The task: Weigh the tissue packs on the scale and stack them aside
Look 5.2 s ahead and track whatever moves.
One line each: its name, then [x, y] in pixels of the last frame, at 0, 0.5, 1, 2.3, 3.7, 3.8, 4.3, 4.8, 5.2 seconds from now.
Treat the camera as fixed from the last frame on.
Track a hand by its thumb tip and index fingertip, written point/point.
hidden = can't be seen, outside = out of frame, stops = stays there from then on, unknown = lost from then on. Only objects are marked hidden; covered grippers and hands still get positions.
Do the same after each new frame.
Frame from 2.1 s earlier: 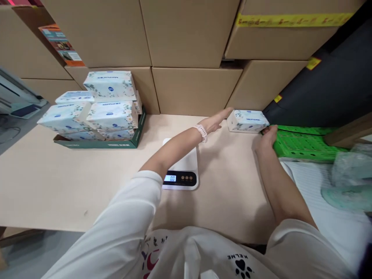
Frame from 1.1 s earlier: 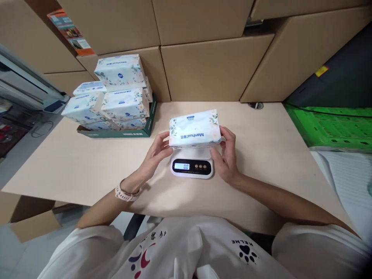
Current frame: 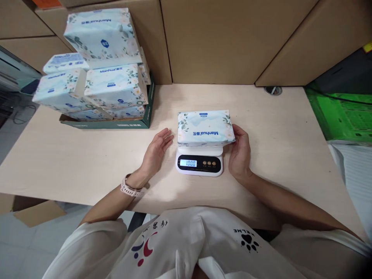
floral Manhua tissue pack: [205, 128] [205, 128] [205, 128] [95, 58] [99, 62] [99, 62] [88, 40] [201, 130] [201, 130]
left hand: [163, 135]/[169, 130] [162, 135]/[169, 130] [162, 135]/[169, 134] [35, 62]/[46, 39] [52, 60]/[17, 37] [48, 61]/[28, 41] [14, 80]/[46, 36] [180, 161]/[169, 124] [170, 147]/[167, 122]
right hand: [241, 135]/[231, 126] [241, 135]/[231, 126] [246, 136]/[231, 137] [118, 80]/[120, 51] [121, 82]/[126, 51] [120, 84]/[128, 55] [136, 89]/[132, 47] [219, 158]/[220, 131] [230, 150]/[228, 129]

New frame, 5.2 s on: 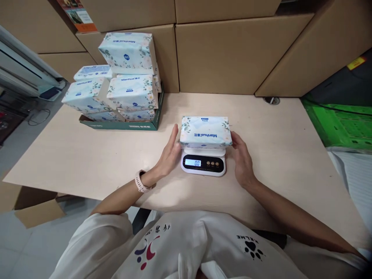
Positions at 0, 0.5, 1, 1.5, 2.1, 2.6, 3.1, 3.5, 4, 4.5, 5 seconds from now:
floral Manhua tissue pack: [205, 132] [205, 132] [205, 132] [205, 132] [205, 132] [205, 132] [205, 132] [205, 132] [205, 132] [241, 105] [271, 98]
left hand: [177, 145]/[176, 123] [164, 135]/[176, 128] [164, 134]/[177, 129] [165, 134]/[177, 131] [166, 134]/[178, 132] [167, 135]/[176, 135] [167, 135]/[176, 135] [166, 135]/[176, 135] [161, 134]/[172, 134] [213, 113]/[213, 106] unknown
right hand: [233, 149]/[231, 131] [245, 142]/[234, 134] [246, 142]/[234, 136] [245, 142]/[234, 135] [245, 142]/[233, 135] [245, 142]/[232, 137] [245, 143]/[233, 138] [244, 143]/[232, 138] [249, 145]/[235, 139] [274, 123]/[265, 113] [300, 97]/[292, 100]

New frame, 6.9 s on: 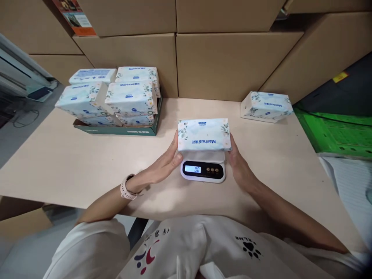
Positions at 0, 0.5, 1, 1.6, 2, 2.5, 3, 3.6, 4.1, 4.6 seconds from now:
floral Manhua tissue pack: [204, 136] [206, 138] [207, 137] [207, 137] [207, 137] [207, 137] [207, 137] [207, 137] [283, 121] [275, 126]
left hand: [182, 156]/[180, 128] [179, 149]/[178, 131] [166, 138]/[174, 133] [168, 139]/[174, 133] [168, 139]/[173, 134] [169, 140]/[174, 135] [168, 139]/[174, 134] [173, 146]/[180, 134] [260, 144]/[248, 118] [270, 130]/[249, 116]
right hand: [228, 153]/[225, 130] [240, 155]/[237, 137] [244, 147]/[234, 141] [245, 147]/[232, 143] [245, 147]/[233, 143] [243, 147]/[232, 143] [241, 147]/[231, 143] [237, 154]/[231, 136] [309, 140]/[301, 123] [303, 136]/[303, 125]

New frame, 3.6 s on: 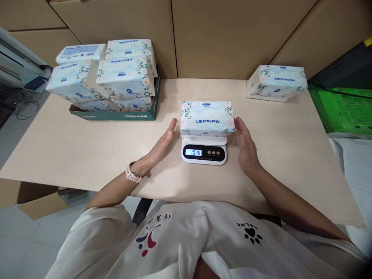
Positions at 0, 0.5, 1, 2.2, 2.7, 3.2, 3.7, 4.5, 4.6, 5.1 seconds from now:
floral Manhua tissue pack: [208, 118] [294, 94] [283, 103] [279, 104] stops
floral Manhua tissue pack: [125, 77] [125, 77] [125, 77] [175, 76] [208, 118] stops
left hand: [172, 128]/[179, 116] [266, 119]/[254, 93] [279, 105]/[256, 93] [144, 115]/[141, 77] [184, 143]/[185, 114] [167, 123]/[172, 117] [164, 122]/[172, 119] stops
right hand: [239, 134]/[235, 116] [323, 114]/[316, 96] [315, 112]/[317, 101] [231, 102]/[218, 73] [246, 134]/[233, 109] [256, 125]/[244, 118] [255, 126]/[241, 122] stops

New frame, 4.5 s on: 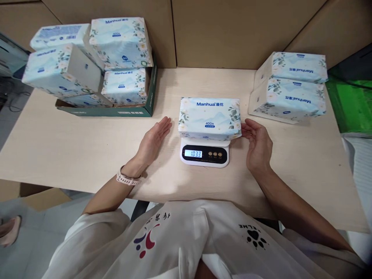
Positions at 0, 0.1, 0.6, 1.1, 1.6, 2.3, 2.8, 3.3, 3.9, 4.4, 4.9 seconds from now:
floral Manhua tissue pack: [209, 119] [209, 119] [209, 119] [209, 119] [209, 119] [209, 119] [223, 97] [227, 74] [267, 66] [265, 71] [265, 71]
floral Manhua tissue pack: [121, 43] [121, 43] [121, 43] [121, 43] [121, 43] [121, 43] [121, 43] [121, 43] [121, 43] [121, 43] [133, 18]
left hand: [158, 120]/[170, 116] [159, 120]/[170, 116] [159, 120]/[170, 116] [159, 120]/[170, 116] [158, 120]/[170, 116] [157, 121]/[170, 115] [194, 112]/[198, 89] [220, 65]/[225, 70] [262, 52]/[257, 58] [87, 41]/[84, 38] [98, 30]/[99, 3]
right hand: [262, 126]/[245, 121] [261, 127]/[245, 121] [261, 127]/[245, 121] [261, 127]/[245, 121] [261, 127]/[245, 121] [258, 132]/[243, 122] [242, 117]/[234, 100] [239, 69]/[246, 57] [256, 75]/[257, 60] [165, 26]/[162, 41] outside/[158, 10]

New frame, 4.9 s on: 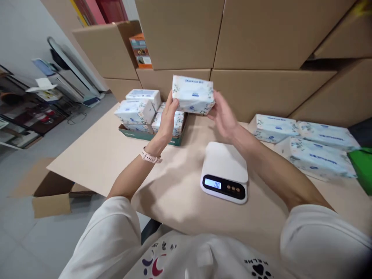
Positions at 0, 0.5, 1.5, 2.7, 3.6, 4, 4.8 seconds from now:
floral Manhua tissue pack: [193, 95] [238, 153] [231, 154] [231, 154] [231, 154] [231, 154] [246, 143]
left hand: [178, 100]/[179, 89] [213, 172]/[216, 145] [193, 152]/[197, 149] stops
right hand: [218, 91]/[205, 91] [274, 180]/[265, 156] [287, 172]/[267, 168] [277, 172]/[263, 169] [275, 172]/[262, 170] [273, 172]/[261, 170] [278, 157]/[270, 147]

